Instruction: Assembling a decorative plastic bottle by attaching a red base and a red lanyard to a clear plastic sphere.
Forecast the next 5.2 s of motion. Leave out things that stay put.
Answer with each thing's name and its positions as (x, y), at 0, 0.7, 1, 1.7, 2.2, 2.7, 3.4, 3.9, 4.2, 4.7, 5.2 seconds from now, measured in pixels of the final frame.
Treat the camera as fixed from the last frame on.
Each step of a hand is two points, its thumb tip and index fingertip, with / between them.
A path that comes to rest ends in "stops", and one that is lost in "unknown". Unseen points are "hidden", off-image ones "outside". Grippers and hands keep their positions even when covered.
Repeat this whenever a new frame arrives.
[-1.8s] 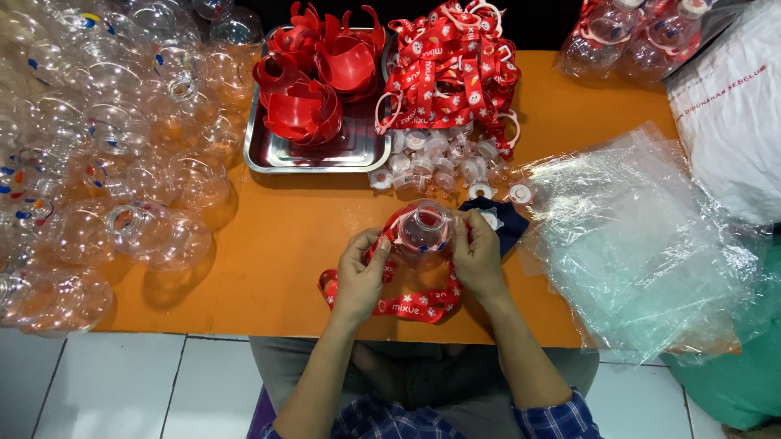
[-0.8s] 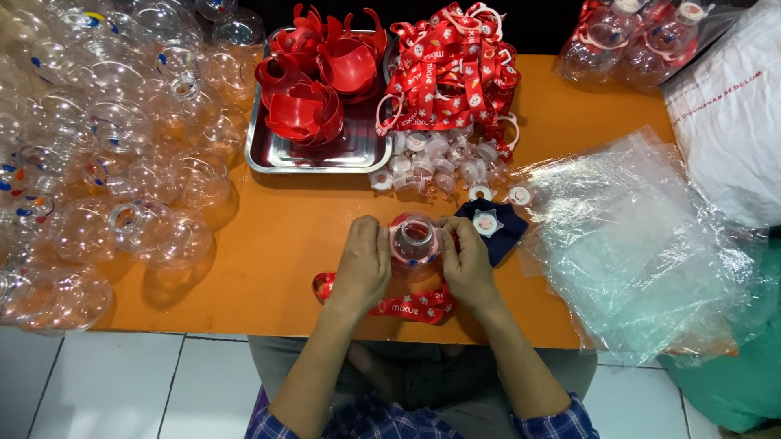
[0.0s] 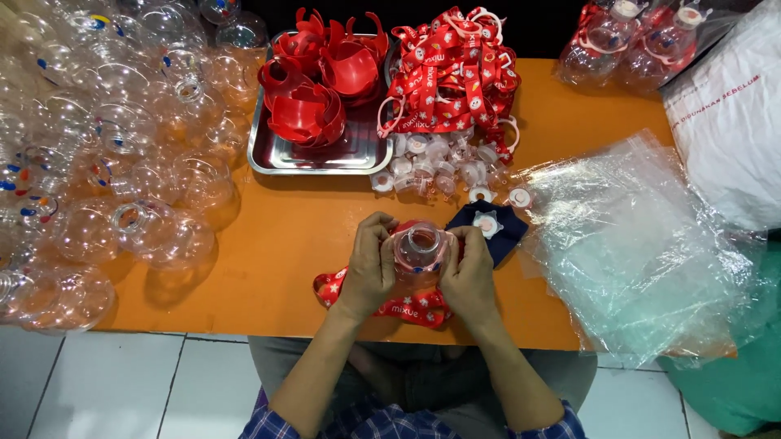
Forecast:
clear plastic bottle with red base: (420, 252) (406, 253) (398, 240) (393, 234) (391, 232) (392, 232) (392, 232) (391, 231) (390, 233) (385, 236) (383, 235)
red printed lanyard: (400, 309) (403, 310) (402, 307) (419, 270) (421, 263) (422, 266) (422, 279) (411, 279) (403, 281) (392, 285) (393, 284)
white crown-shaped bottle cap: (487, 224) (487, 224) (487, 224) (487, 224) (487, 224) (487, 224) (487, 224) (483, 225) (433, 225) (382, 221) (383, 218)
left hand: (390, 238)/(390, 241) (416, 291)/(393, 219) (411, 276)/(388, 209) (412, 265)/(388, 207) (413, 263)/(386, 207) (413, 264)/(387, 207) (414, 265)/(383, 201) (410, 264)/(382, 206) (411, 261)/(382, 205) (409, 266)/(380, 211) (409, 265)/(378, 211)
right hand: (455, 237)/(448, 237) (418, 289)/(429, 234) (434, 248)/(433, 238) (462, 242)/(458, 225) (478, 250)/(464, 228) (480, 256)/(477, 246) (505, 221)/(506, 196) (476, 235)/(481, 217) (433, 239)/(432, 207) (390, 230)/(375, 196) (385, 230)/(384, 197)

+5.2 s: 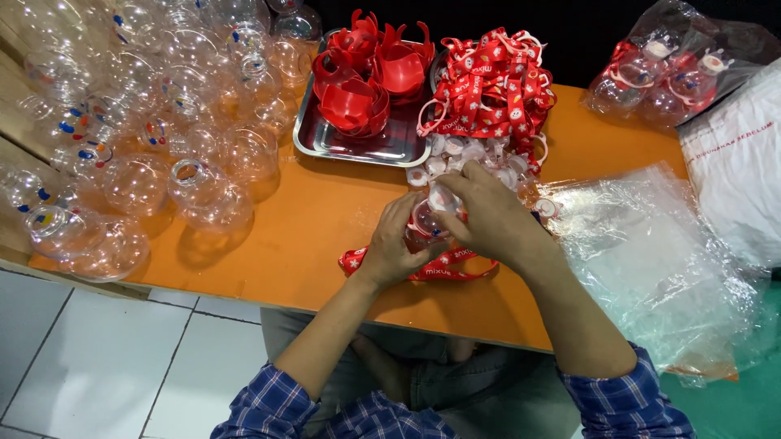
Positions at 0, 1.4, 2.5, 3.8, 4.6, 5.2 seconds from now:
right hand: (438, 213)/(438, 184) (441, 210)/(449, 189) (438, 208)/(432, 169) (425, 205)/(435, 173) (432, 208)/(439, 187) (440, 214)/(436, 197)

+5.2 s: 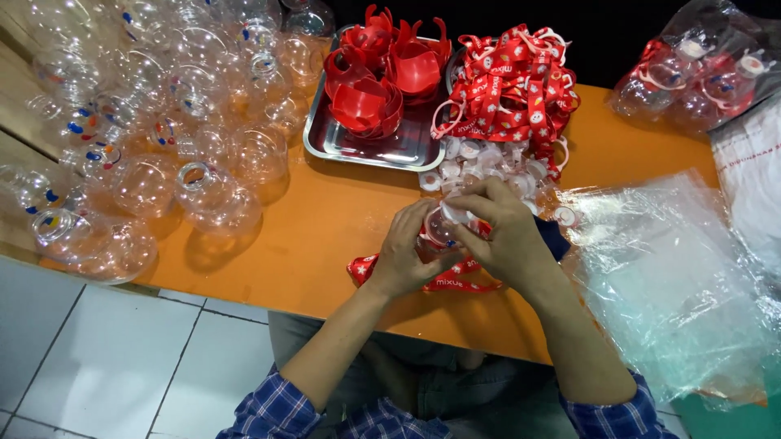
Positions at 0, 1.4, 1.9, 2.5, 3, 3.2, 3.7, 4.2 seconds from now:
right hand: (450, 226)/(446, 207) (442, 235)/(462, 173) (440, 220)/(461, 177) (430, 220)/(468, 172) (436, 207)/(463, 200) (438, 206)/(466, 200) (434, 215)/(456, 189) (433, 221)/(454, 185)

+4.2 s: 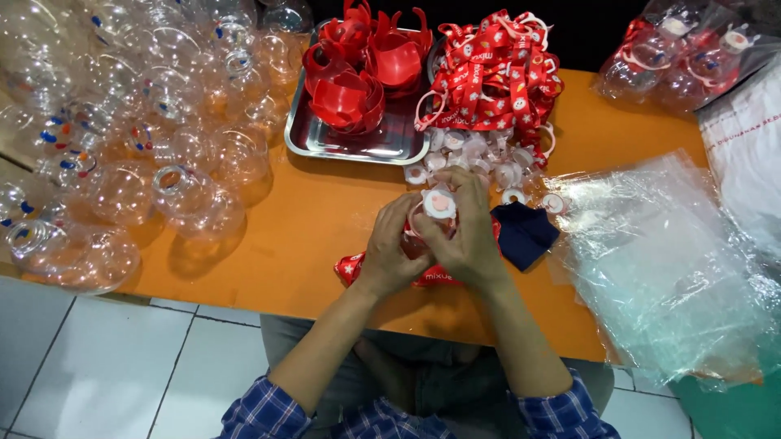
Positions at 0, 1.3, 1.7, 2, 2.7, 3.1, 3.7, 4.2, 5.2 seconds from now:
clear plastic bottle with red base: (427, 227) (429, 223) (431, 224) (429, 224) (427, 224) (428, 233) (444, 253) (444, 215) (451, 208)
red printed lanyard: (433, 276) (437, 277) (438, 277) (436, 277) (435, 278) (428, 290) (434, 309) (428, 301) (431, 295)
white crown-shaped bottle cap: (439, 204) (440, 201) (441, 201) (440, 201) (438, 202) (418, 189) (438, 196) hidden hidden
left hand: (444, 246)/(421, 197) (450, 248)/(424, 194) (450, 251)/(422, 197) (451, 250)/(423, 196) (452, 250)/(423, 195) (443, 252)/(406, 193) (440, 289)/(401, 202) (422, 205)/(421, 220) (401, 188)/(412, 213)
right hand: (415, 214)/(435, 177) (428, 207)/(447, 173) (427, 218)/(441, 181) (429, 217)/(442, 182) (424, 223)/(442, 176) (433, 288)/(454, 201) (465, 264)/(464, 212) (484, 195)/(471, 245) (495, 209)/(489, 234)

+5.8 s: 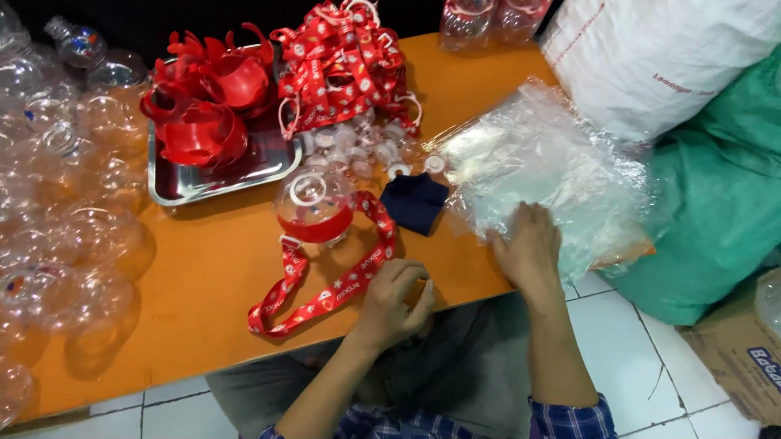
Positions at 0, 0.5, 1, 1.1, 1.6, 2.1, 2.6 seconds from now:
clear plastic bag: (555, 189) (553, 189) (527, 208) (518, 218) (514, 234) (507, 210) (526, 177)
left hand: (434, 280)/(429, 279) (429, 275)/(427, 279) (420, 274)/(412, 235) (408, 263)/(406, 227) (448, 269)/(438, 245) (444, 232)/(444, 235) (476, 168)/(472, 160)
right hand: (489, 233)/(520, 207) (528, 212)/(520, 201) (579, 239)/(553, 231) (566, 245)/(546, 249) (569, 245)/(556, 256) (593, 202)/(576, 210) (509, 258)/(524, 221)

